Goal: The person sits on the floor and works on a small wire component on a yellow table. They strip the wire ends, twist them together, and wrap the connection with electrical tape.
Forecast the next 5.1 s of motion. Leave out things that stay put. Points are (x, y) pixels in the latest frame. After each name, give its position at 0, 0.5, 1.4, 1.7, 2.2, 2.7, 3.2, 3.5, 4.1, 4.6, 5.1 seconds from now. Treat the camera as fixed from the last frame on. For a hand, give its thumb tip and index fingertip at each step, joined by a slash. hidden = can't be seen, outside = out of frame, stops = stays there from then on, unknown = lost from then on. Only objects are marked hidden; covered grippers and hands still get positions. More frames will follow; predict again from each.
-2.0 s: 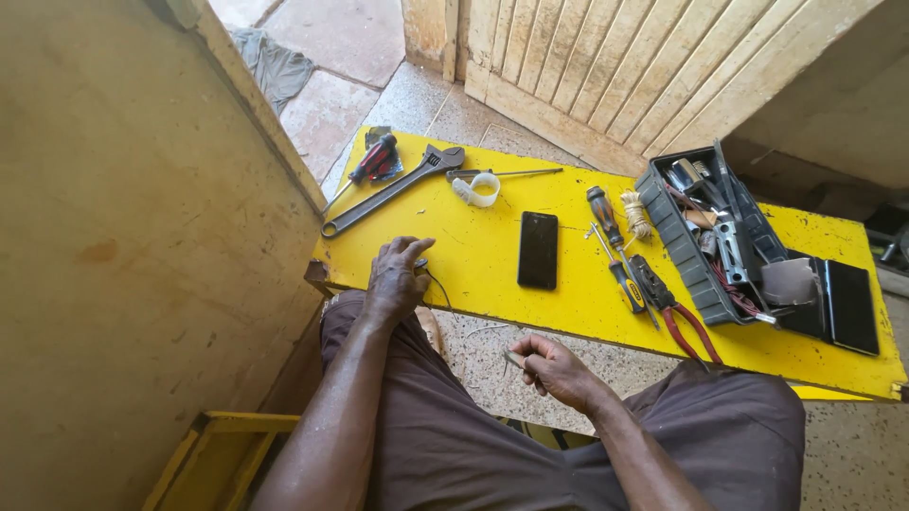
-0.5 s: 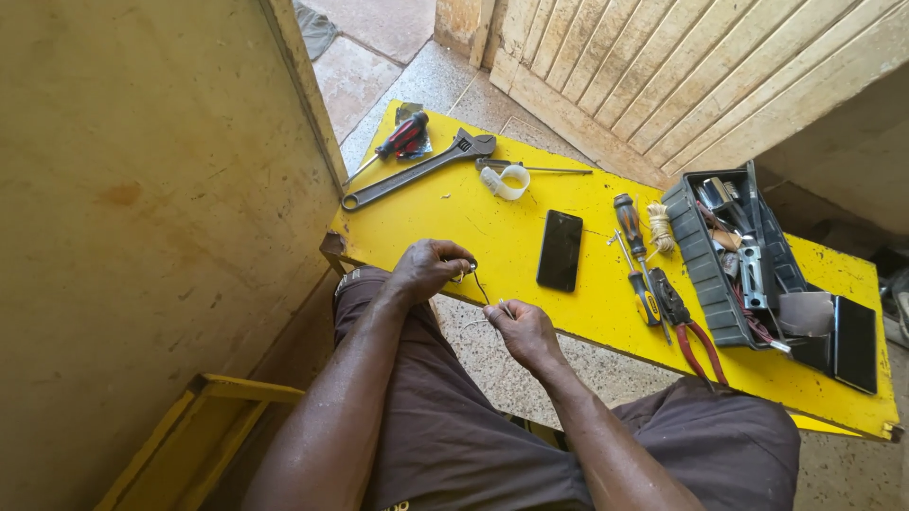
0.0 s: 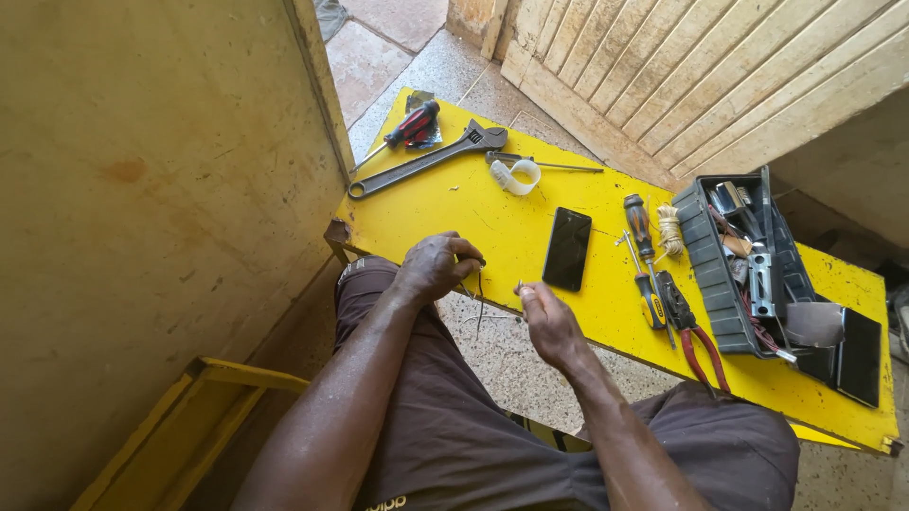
small round component with black wires: (463, 264) (471, 269) (474, 273) (476, 272) (475, 274) (475, 274) (480, 272) (474, 270) (501, 296) (504, 320) (514, 322)
small metal utility knife: (520, 290) (486, 277) (487, 279) (487, 279) (484, 281) (485, 282) (492, 288) (510, 275) (533, 329) (547, 345) (554, 347)
left hand: (479, 263)/(483, 258) (482, 259)/(485, 253) (476, 269)/(473, 266) (474, 269)/(469, 268) (475, 268)/(468, 270) (476, 271)/(467, 272) (482, 272)/(476, 267) (479, 274)/(473, 268) (501, 295)/(503, 283) (496, 314)/(504, 304) (513, 329)/(519, 305)
right hand: (525, 288)/(513, 298) (490, 275)/(490, 273) (489, 283)/(483, 281) (487, 285)/(483, 282) (487, 287)/(481, 281) (489, 289)/(483, 283) (495, 294)/(491, 276) (517, 277)/(513, 268) (511, 317)/(510, 315) (522, 330)/(521, 329) (531, 334)/(529, 341)

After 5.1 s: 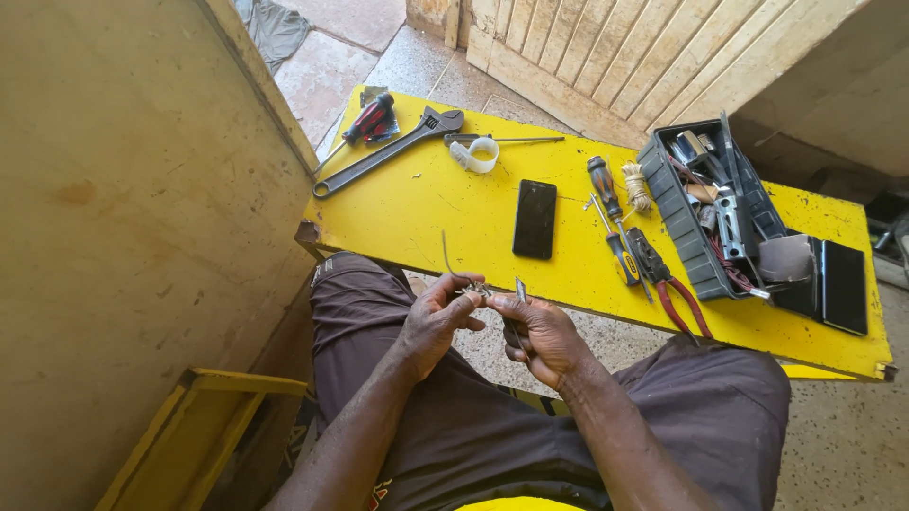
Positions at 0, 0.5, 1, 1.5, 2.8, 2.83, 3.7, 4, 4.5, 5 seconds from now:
small round component with black wires: (477, 291) (470, 289) (470, 271) (479, 291) (509, 306) (508, 306) (533, 320) (539, 323) (544, 327) (539, 320)
small metal utility knife: (517, 309) (513, 304) (495, 312) (515, 311) (520, 346) stops
left hand: (477, 297)/(483, 275) (464, 285)/(465, 266) (471, 298)/(483, 295) (475, 325)/(490, 309) (501, 355)/(516, 338) (502, 357)/(518, 340) (510, 358)/(529, 331) stops
right hand: (493, 299)/(493, 307) (491, 316)/(491, 323) (467, 319)/(464, 314) (523, 319)/(508, 315) (530, 347)/(527, 356) (529, 349)/(526, 359) (531, 349)/(525, 372) (533, 350)/(529, 373) (532, 352)/(525, 375) (531, 347)/(518, 363)

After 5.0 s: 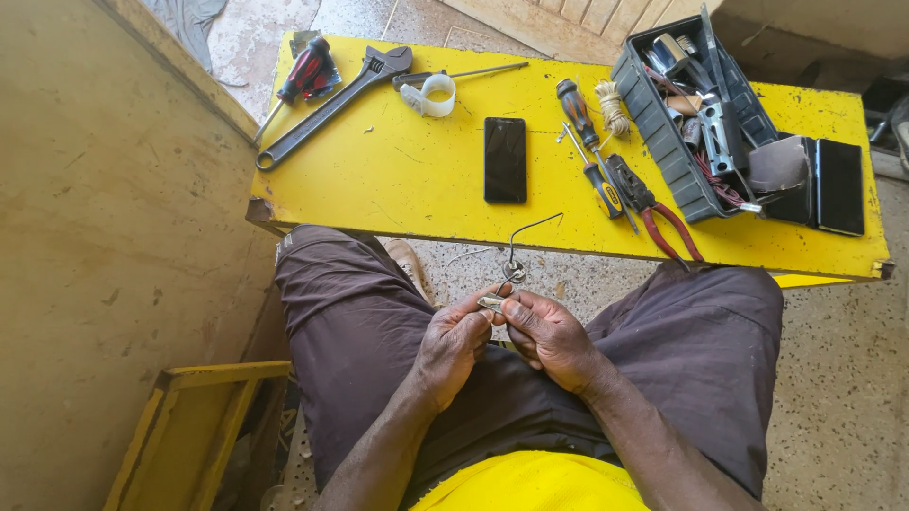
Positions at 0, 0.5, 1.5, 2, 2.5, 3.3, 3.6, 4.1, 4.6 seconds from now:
small metal utility knife: (496, 304) (495, 304) (499, 298) (503, 294) (573, 258) (497, 307) (496, 306) (497, 302) (575, 272)
left hand: (490, 318)/(507, 287) (488, 316)/(506, 285) (502, 302)/(522, 283) (497, 303)/(518, 296) (484, 311)/(505, 289) (490, 315)/(510, 301) (492, 314)/(511, 302) (492, 309)/(511, 300) (476, 312)/(494, 297)
right hand: (508, 301)/(496, 319) (506, 296)/(502, 309) (515, 293)/(499, 324) (519, 286)/(503, 318) (588, 251)/(556, 283) (513, 303)/(500, 337) (513, 302)/(501, 335) (514, 300)/(499, 327) (589, 269)/(564, 299)

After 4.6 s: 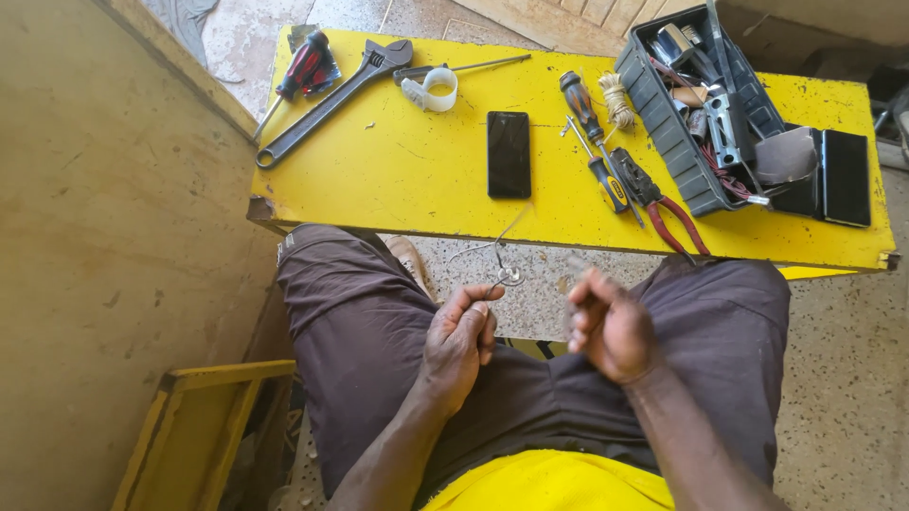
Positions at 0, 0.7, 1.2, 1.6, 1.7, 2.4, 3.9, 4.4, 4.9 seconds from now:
small metal utility knife: (581, 268) (500, 305) (499, 303) (500, 299) (500, 298) (502, 300) (505, 291) (507, 288) (519, 295)
left hand: (481, 309)/(500, 293) (495, 312)/(515, 295) (498, 303)/(515, 287) (500, 301)/(519, 291) (501, 300)/(521, 293) (498, 304)/(514, 301) (495, 307)/(510, 301) (497, 304)/(512, 292) (503, 305)/(521, 305)
right hand: (595, 265)/(570, 295) (515, 303)/(504, 337) (515, 299)/(503, 330) (516, 297)/(501, 323) (515, 296)/(500, 323) (511, 296)/(500, 322) (520, 288)/(507, 307) (524, 287)/(512, 305) (532, 283)/(523, 308)

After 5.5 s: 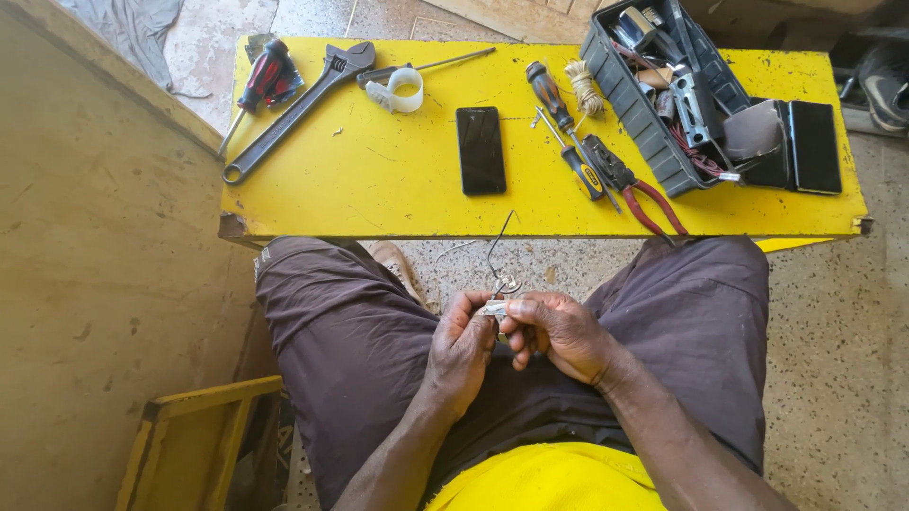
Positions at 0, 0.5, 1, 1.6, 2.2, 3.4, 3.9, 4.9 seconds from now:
small metal utility knife: (498, 308) (500, 306) (499, 303) (499, 306) (491, 308) (497, 296) (489, 299) (495, 288)
left hand: (488, 316)/(502, 300) (484, 311)/(496, 299) (486, 311)/(500, 300) (485, 315)/(500, 304) (481, 317)/(490, 296) (486, 313)/(497, 287) stops
right hand: (507, 303)/(504, 324) (509, 301)/(502, 322) (509, 298)/(505, 315) (512, 299)/(509, 317) (502, 310)/(502, 336) (510, 295)/(505, 315) (499, 291)/(491, 315) (506, 283)/(494, 303)

